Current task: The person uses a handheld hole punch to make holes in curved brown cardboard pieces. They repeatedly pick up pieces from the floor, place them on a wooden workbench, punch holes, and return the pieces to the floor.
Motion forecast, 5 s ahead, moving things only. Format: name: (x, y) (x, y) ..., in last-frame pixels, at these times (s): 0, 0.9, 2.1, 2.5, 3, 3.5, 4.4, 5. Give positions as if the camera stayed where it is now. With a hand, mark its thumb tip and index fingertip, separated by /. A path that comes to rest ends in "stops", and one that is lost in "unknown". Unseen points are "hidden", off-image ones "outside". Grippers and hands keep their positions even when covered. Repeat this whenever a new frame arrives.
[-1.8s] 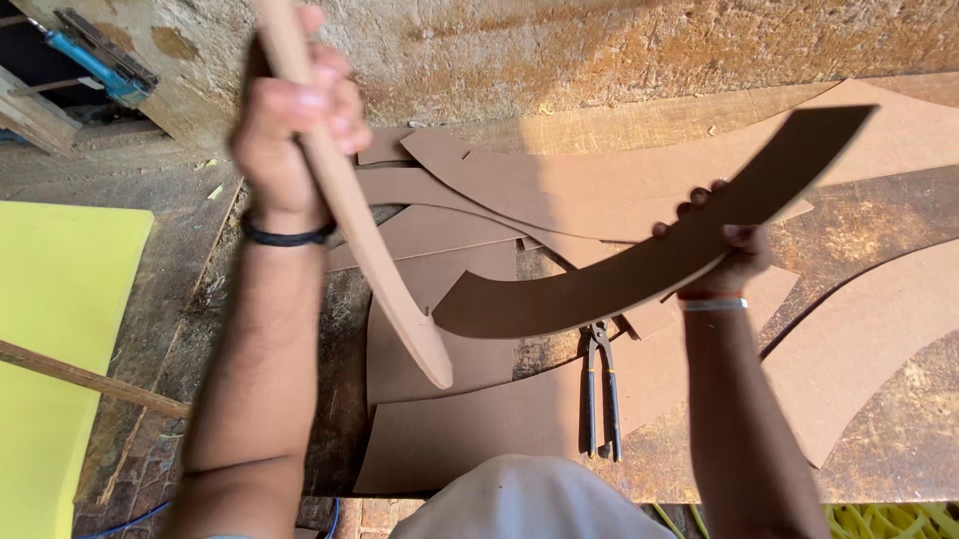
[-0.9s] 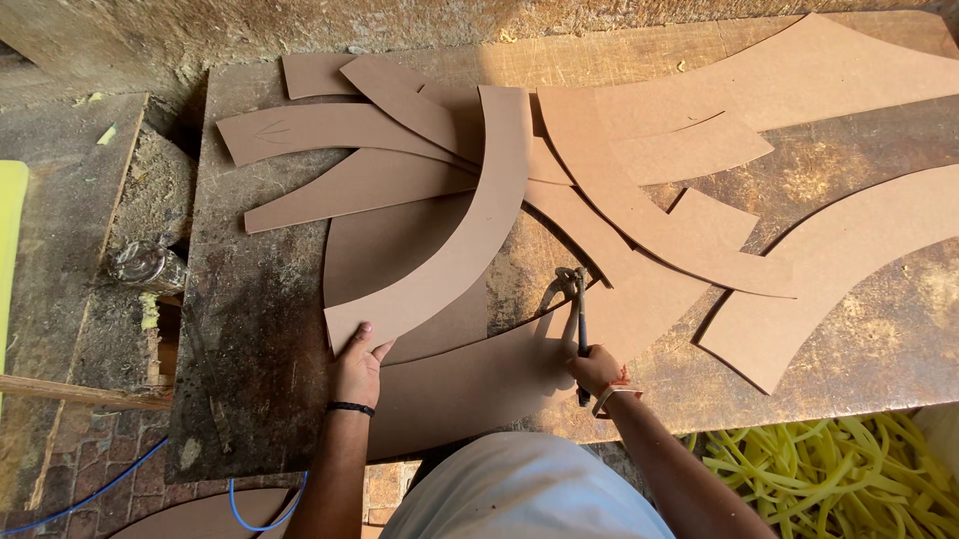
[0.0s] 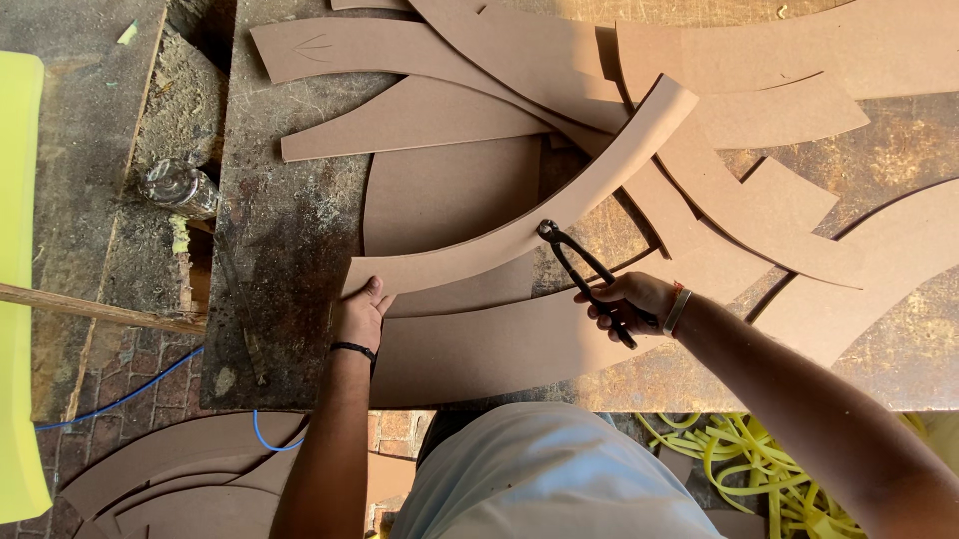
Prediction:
metal pincers with blue handles: (584, 277) (557, 280) (560, 264) (551, 283) (527, 291) (527, 283) (441, 315) (441, 354)
short curved brown cardboard strip: (547, 222) (517, 202) (517, 209) (508, 178) (511, 201) (507, 202) (232, 413) (176, 506)
left hand: (373, 274)/(366, 268) (484, 195)/(467, 221) (501, 260)/(479, 202) (448, 207)/(458, 193) (454, 221)/(461, 205) (454, 220)/(459, 205) (249, 482)/(244, 486) (239, 521)/(212, 529)
right hand: (592, 289)/(580, 300) (554, 310)/(549, 310) (570, 297)/(564, 295) (561, 317)/(549, 290) (540, 313)/(517, 296) (538, 301)/(512, 292) (443, 342)/(427, 336) (428, 389)/(426, 379)

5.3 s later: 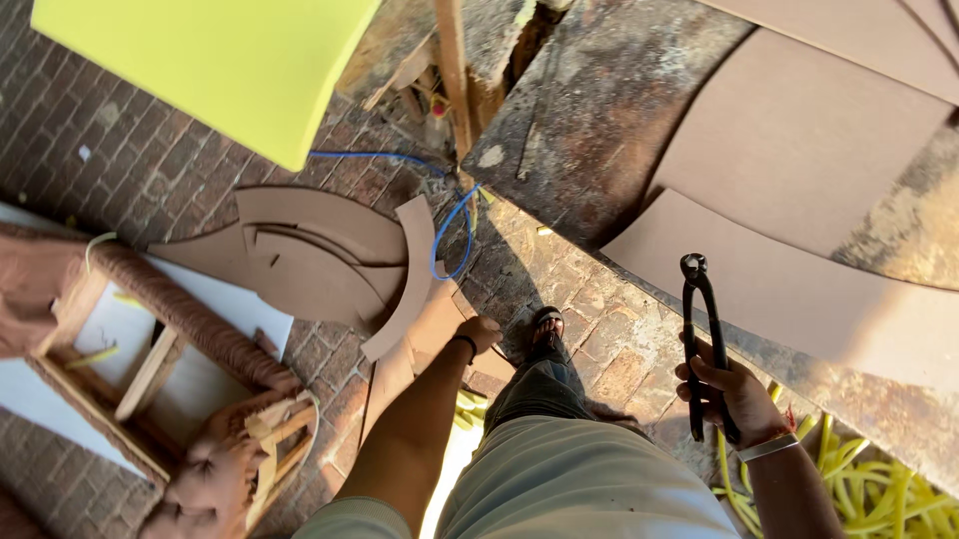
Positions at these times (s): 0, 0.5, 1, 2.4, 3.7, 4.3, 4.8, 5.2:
metal pincers with blue handles: (704, 341) outside outside outside outside outside outside outside
long curved brown cardboard strip: hidden outside outside outside outside (587, 520) (587, 535) (579, 535)
left hand: (508, 332)/(503, 321) (672, 413)/(675, 404) (828, 502)/(858, 493) outside (604, 533)/outside (606, 507)/outside (606, 523)/outside (597, 524)/outside
right hand: (694, 359)/(683, 339) outside outside outside outside outside outside outside

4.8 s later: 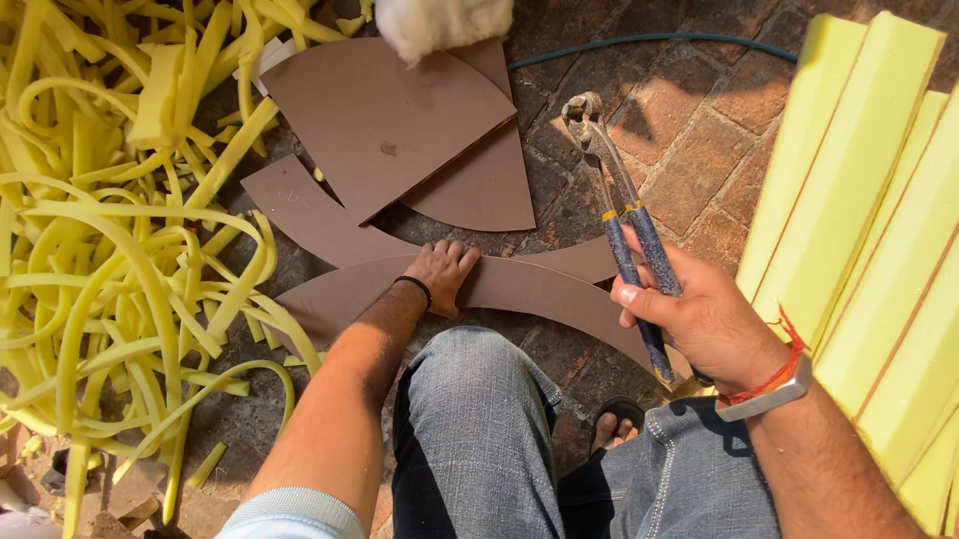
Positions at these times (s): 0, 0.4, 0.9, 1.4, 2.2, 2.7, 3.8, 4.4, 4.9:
metal pincers with blue handles: (626, 225) (658, 213) (670, 215) (922, 530) hidden hidden outside stops
long curved brown cardboard strip: (487, 283) (500, 277) (512, 253) outside hidden outside outside outside outside
long curved brown cardboard strip marked W: (405, 262) (426, 263) (462, 252) outside hidden hidden outside stops
left hand: (456, 316)/(474, 249) (471, 305)/(481, 239) (488, 291)/(498, 217) outside unknown
right hand: (616, 293)/(612, 247) (646, 278)/(646, 223) (655, 285)/(646, 232) outside/(752, 481) unknown

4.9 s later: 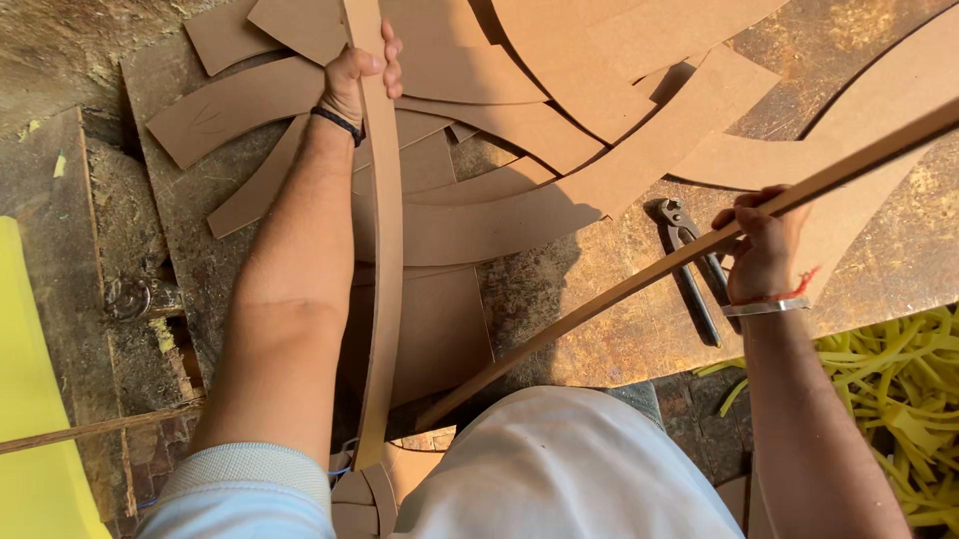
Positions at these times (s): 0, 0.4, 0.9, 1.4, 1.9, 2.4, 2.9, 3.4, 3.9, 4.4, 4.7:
metal pincers with blue handles: (689, 269) (689, 269) (689, 269) (689, 269) (683, 238) (690, 303) (475, 330) (508, 310) (496, 313) (492, 333) (486, 315)
long curved brown cardboard strip: (382, 150) (517, 56) (456, 165) (456, 165) (463, 160) (473, 152) (479, 154) (493, 159) (483, 142) (453, 120) (460, 134)
long curved brown cardboard strip with printed stamp: (704, 244) (677, 196) (663, 210) (560, 244) (561, 263) stops
left hand: (407, 56)/(421, 28) (511, 102)/(508, 20) (481, 244)/(470, 214) (392, 298)/(372, 280) (374, 321)/(323, 286) (380, 328)/(333, 273) (362, 293)/(383, 291) (405, 323)/(395, 325) (404, 325)/(397, 328) (390, 284)/(390, 320) (425, 300)/(389, 290)
right hand: (730, 207)/(753, 187) (753, 170)/(758, 148) (750, 192)/(742, 162) (676, 136)/(690, 153) (662, 275)/(726, 220) (682, 307)/(675, 288) (479, 318)/(469, 325) (504, 304)/(508, 322) (495, 308)/(505, 326) (494, 336)/(505, 339) (513, 330)/(509, 317)

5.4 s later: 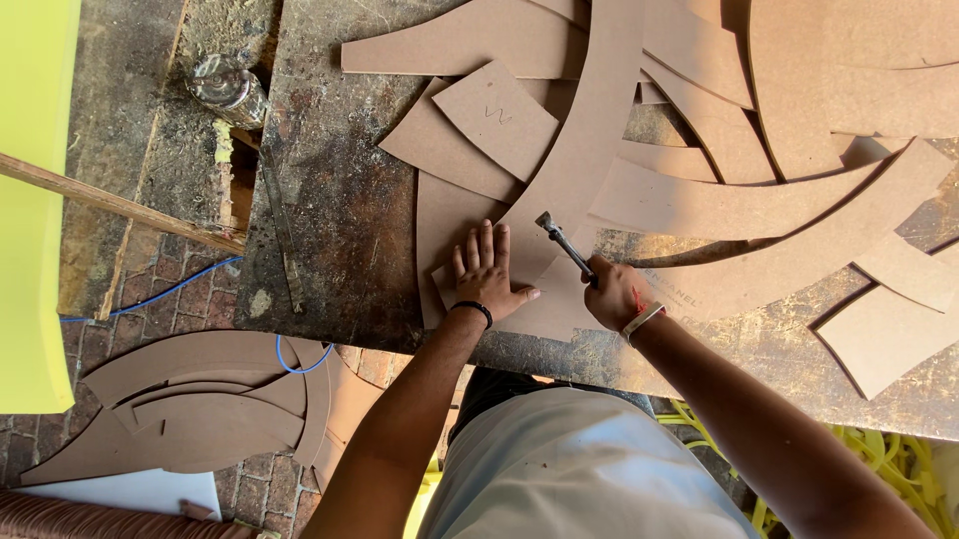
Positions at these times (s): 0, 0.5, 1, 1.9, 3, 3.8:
metal pincers with blue handles: (584, 266) (573, 261) (565, 265) (583, 290) (561, 279) (593, 245)
long curved brown cardboard strip: (602, 105) (598, 96) (594, 101) (518, 83) (501, 98) (529, 92)
left hand: (538, 295)/(502, 222) (531, 293)/(501, 218) (535, 305)/(497, 220) (472, 258)/(476, 250) (470, 275)/(471, 241) (478, 258)/(477, 225)
right hand: (592, 283)/(588, 280) (584, 279)/(575, 281) (578, 280)/(577, 282) (573, 294)/(553, 289) (538, 283)/(533, 293) (568, 255)/(566, 267)

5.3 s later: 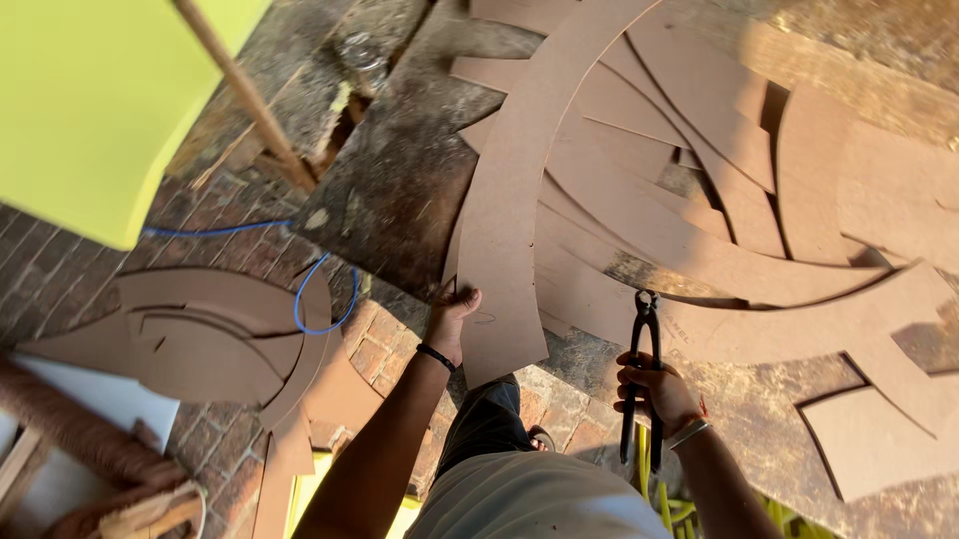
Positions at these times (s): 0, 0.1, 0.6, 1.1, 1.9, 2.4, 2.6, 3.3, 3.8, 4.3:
metal pincers with blue handles: (643, 371) (634, 368) (533, 361) (560, 357) outside outside outside outside outside outside
long curved brown cardboard strip: (527, 127) (456, 140) (159, 433) (141, 406) hidden hidden hidden hidden hidden hidden
left hand: (480, 292)/(478, 288) (445, 314)/(442, 306) (273, 484)/(263, 464) (210, 461)/(215, 451) (574, 410)/(585, 397) (596, 414)/(604, 409) outside outside outside outside
right hand: (622, 370)/(616, 361) (613, 364)/(606, 355) (515, 362)/(510, 360) (542, 362)/(536, 355) outside outside outside outside outside outside

